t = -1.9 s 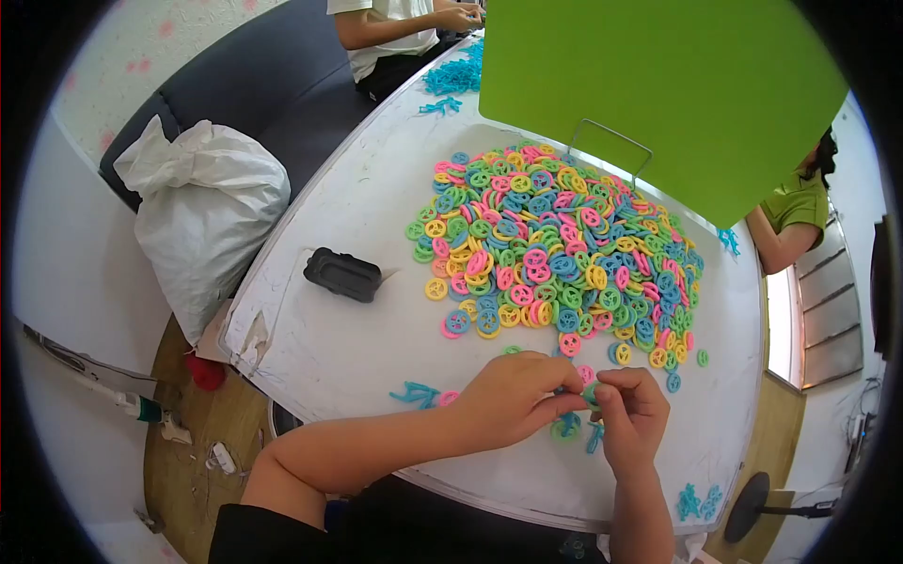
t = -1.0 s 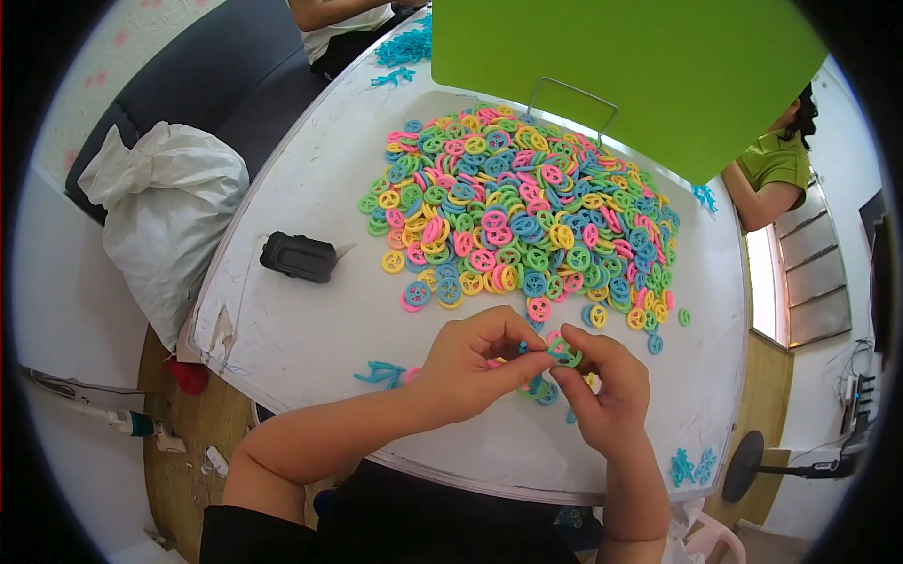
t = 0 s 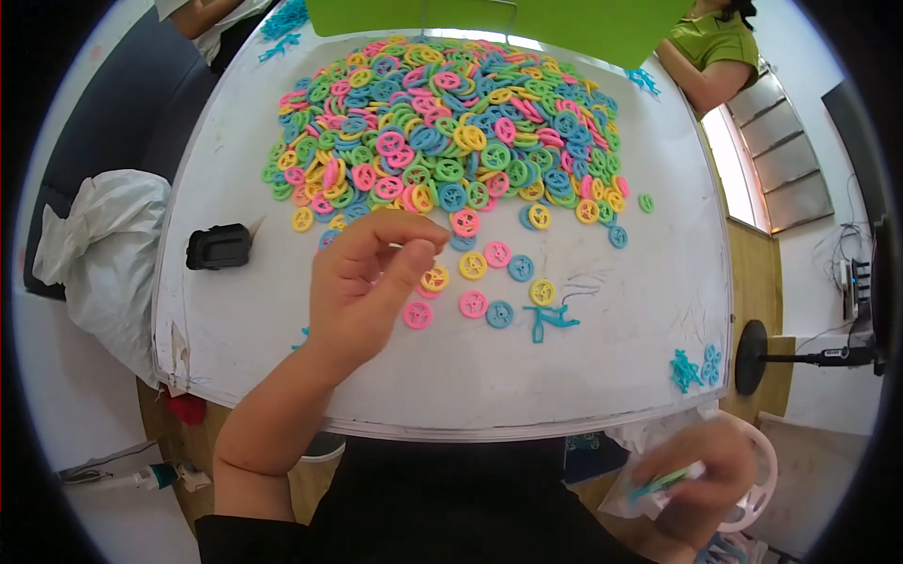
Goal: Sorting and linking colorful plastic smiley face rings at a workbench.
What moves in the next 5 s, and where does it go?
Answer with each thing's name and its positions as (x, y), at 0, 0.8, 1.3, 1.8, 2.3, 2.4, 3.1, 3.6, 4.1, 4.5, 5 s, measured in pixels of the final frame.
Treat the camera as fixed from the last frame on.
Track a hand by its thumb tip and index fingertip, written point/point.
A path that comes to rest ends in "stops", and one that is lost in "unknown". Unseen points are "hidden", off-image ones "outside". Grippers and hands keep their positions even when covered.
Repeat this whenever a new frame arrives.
teal plastic toy bike frame: (550, 319) (550, 319) (521, 344) (482, 279) (446, 246) (452, 251) (482, 270) (482, 292) (478, 293) (483, 283) (496, 289)
green plastic wheel: hidden hidden hidden hidden hidden (495, 216) (503, 270) (501, 282) (493, 284) (510, 264) (509, 284)
left hand: (422, 252)/(436, 240) (437, 272)/(450, 261) (512, 364)/(521, 319) (468, 299)/(468, 268) (438, 261)/(434, 233) (445, 264)/(444, 237) (465, 294)/(475, 269) (478, 311)/(473, 251) (479, 309)/(462, 252) (488, 317)/(481, 256) (460, 302)/(465, 281)
right hand: (662, 492)/(665, 470) (591, 343)/(596, 335) (539, 350)/(538, 340) (508, 283)/(500, 265) (495, 210)/(486, 183) (503, 227)/(496, 203) (506, 260)/(502, 263) (499, 291)/(487, 249) (505, 299)/(478, 257) (516, 263)/(498, 242) (516, 281)/(499, 268)

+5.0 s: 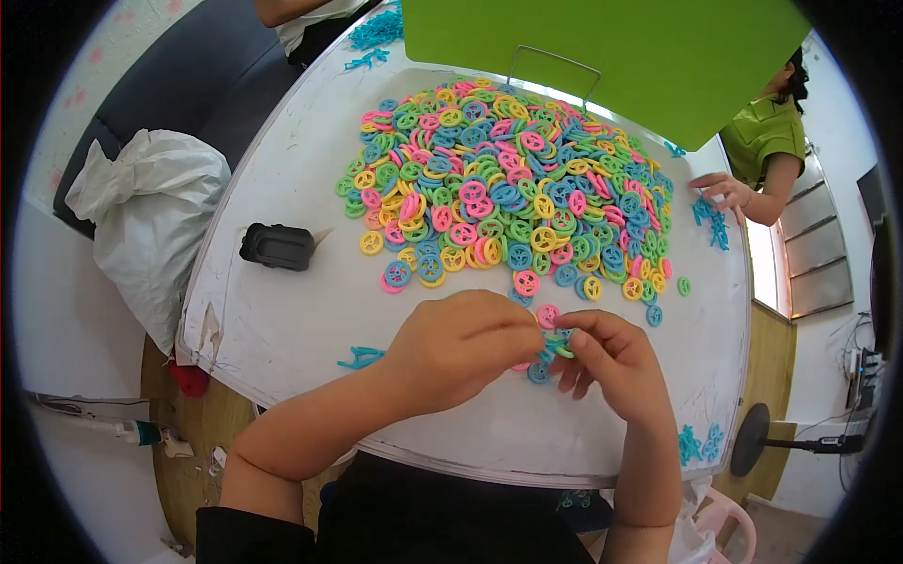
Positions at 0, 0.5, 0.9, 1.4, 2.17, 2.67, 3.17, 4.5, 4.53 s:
teal plastic toy bike frame: (547, 347) (507, 387) (521, 349) (518, 333) (537, 354) (549, 354) (545, 361) hidden hidden
green plastic wheel: (562, 345) (506, 418) (535, 373) (513, 372) (549, 383) (541, 373) (537, 382) hidden hidden
green plastic wheel: hidden hidden hidden (586, 266) (564, 344) (565, 344) (565, 350) hidden hidden
left hand: (521, 355)/(533, 339) (516, 361)/(527, 336) (525, 367)/(530, 343) (524, 342)/(529, 326) (535, 350)/(545, 338) (538, 362)/(545, 343) (537, 363)/(538, 349) (508, 327)/(523, 316) (510, 329)/(525, 318)
right hand: (569, 344)/(555, 328) (539, 377)/(544, 362) (545, 356)/(547, 340) (577, 270)/(584, 255) (576, 336)/(565, 335) (576, 331)/(567, 335) (568, 357)/(567, 324) (607, 528)/(607, 519) (602, 526)/(603, 518)

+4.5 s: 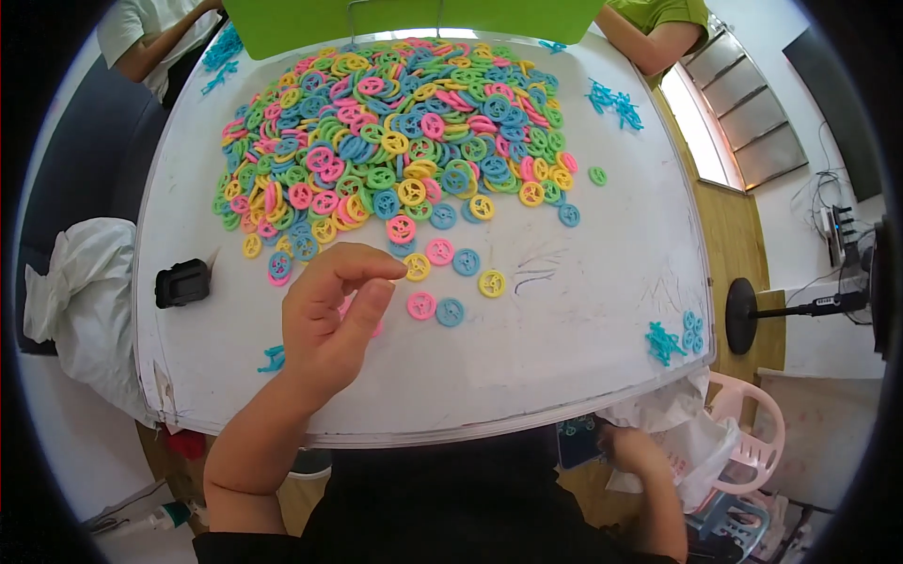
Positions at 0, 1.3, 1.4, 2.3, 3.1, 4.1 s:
bunch of teal plastic bike frames: (614, 104) (619, 153) (622, 186) (589, 295) stops
teal plastic toy bike frame: (552, 47) (552, 47) (552, 47) (551, 48) (613, 146) (572, 249)
left hand: (375, 285)/(389, 268) (403, 321)/(411, 307) (409, 325)/(418, 311) (417, 326)/(421, 311) (420, 335)/(423, 320) (378, 281)/(378, 270)
right hand: (606, 450)/(605, 442) (614, 174)/(612, 150) (622, 212)/(620, 184) (581, 78)/(559, 60) (621, 177)/(612, 170) (583, 247)/(578, 225)

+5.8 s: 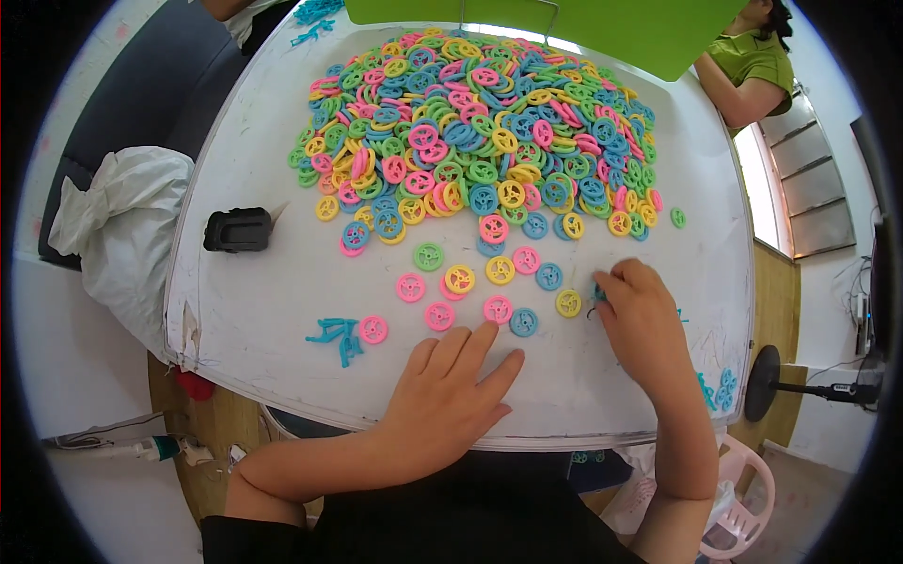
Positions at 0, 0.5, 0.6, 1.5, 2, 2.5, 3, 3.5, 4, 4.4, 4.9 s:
blue plastic wheel: (600, 292) (544, 364) (544, 364) (544, 364) (544, 364) (544, 364) (550, 368) (542, 393) (533, 410) (577, 377) (579, 370)
blue plastic wheel: (523, 321) (523, 325) (522, 331) (520, 360) stops
teal plastic toy bike frame: hidden hidden hidden (631, 356) (633, 349) (548, 428) (505, 414) (517, 397) (516, 401) (559, 391) (560, 384)
small bunch of teal plastic bike frames: (337, 337) (337, 337) (337, 337) (337, 337) (337, 337) (337, 337) (337, 337) (337, 337) (337, 337) (337, 337) (316, 335)
left hand: (496, 408)/(522, 357) (497, 412)/(513, 377) (495, 413)/(509, 383) (511, 465)/(529, 454) (498, 454)/(506, 442) (527, 459)/(537, 436) (499, 414)/(504, 397) (503, 396)/(511, 378) (509, 421)/(506, 396) (394, 373)/(377, 312) (338, 367)/(329, 322)
right hand: (601, 309)/(593, 270) (573, 390)/(578, 342) (574, 397)/(581, 354) (622, 386)/(637, 371) (631, 372)/(641, 364) (588, 420)/(592, 411) (568, 377)/(572, 341) (539, 403)/(548, 391) (524, 417)/(537, 404) (571, 381)/(587, 373) (577, 370)/(594, 366)

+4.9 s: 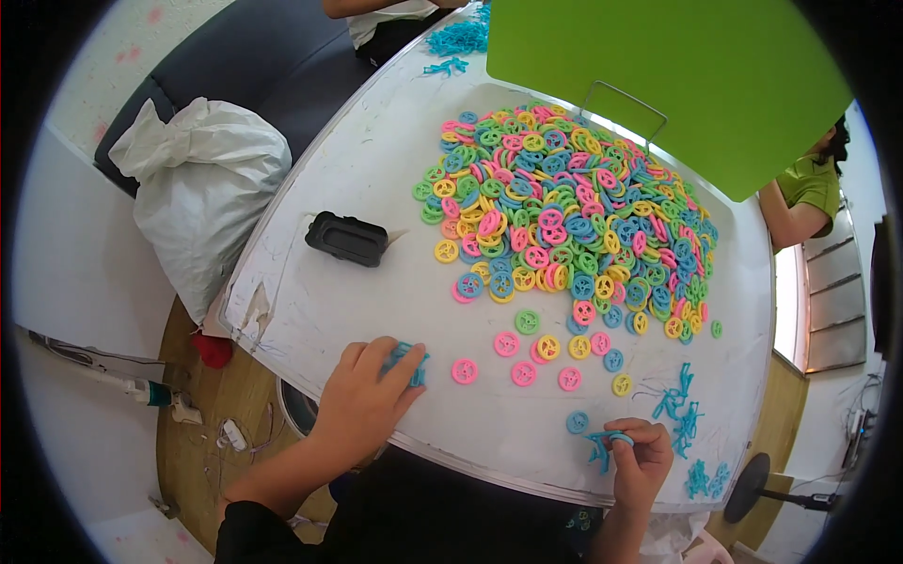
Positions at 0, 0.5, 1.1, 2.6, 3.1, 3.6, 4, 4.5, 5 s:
blue plastic wheel: (618, 439) (618, 433) (616, 436) (621, 425) (618, 438) (609, 417) stops
teal plastic toy bike frame: (598, 447) (597, 442) (595, 445) (598, 436) (596, 448) (583, 439) (582, 424) (593, 427) (593, 428)
left hand: (412, 392)/(421, 352) (390, 371)/(407, 352) (404, 367)/(395, 354) (446, 48)/(435, 39) (501, 219)/(507, 200) (591, 434)/(605, 397) (582, 418)/(586, 398) (587, 424)/(587, 409) (586, 430)/(587, 416)
right hand: (615, 438)/(629, 437) (615, 435)/(627, 433) (614, 437)/(627, 433) (619, 426)/(629, 424) (620, 434)/(630, 433) (605, 422)/(610, 412) (621, 413)/(616, 407) (608, 418)/(611, 412) (608, 418)/(611, 414)

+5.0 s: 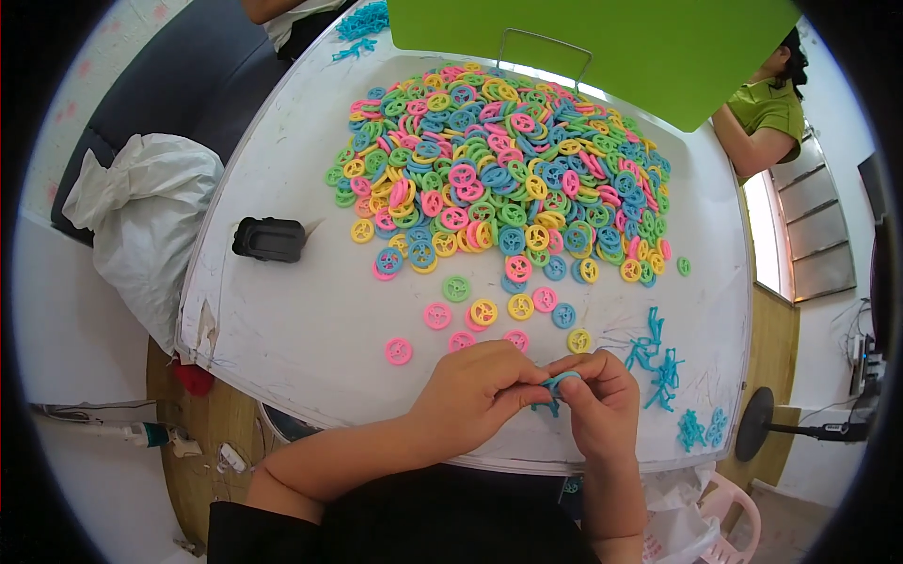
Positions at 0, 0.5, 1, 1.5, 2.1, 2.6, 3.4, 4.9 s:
blue plastic wheel: (564, 381) (566, 378) (562, 382) (560, 384) (561, 379) (544, 370) (544, 370) hidden
blue plastic wheel: (534, 390) (534, 390) (534, 390) (534, 390) (534, 390) (534, 390) (534, 389) (563, 372)
teal plastic toy bike frame: (549, 395) (542, 391) (542, 399) (537, 399) (537, 395) (512, 392) (513, 335) (537, 370)
left hand: (541, 398)/(539, 382) (537, 390)/(540, 373) (532, 401)/(534, 389) (533, 396)/(535, 380) (534, 392)/(535, 374) (521, 365)/(515, 358) (512, 359)/(517, 331) (533, 394)/(546, 373)
right hand: (564, 381)/(567, 376) (563, 377)/(570, 358) (553, 400)/(564, 365) (550, 400)/(568, 369) (560, 394)/(564, 364) (524, 436)/(520, 420) (553, 387)/(556, 352) (575, 361)/(577, 364)

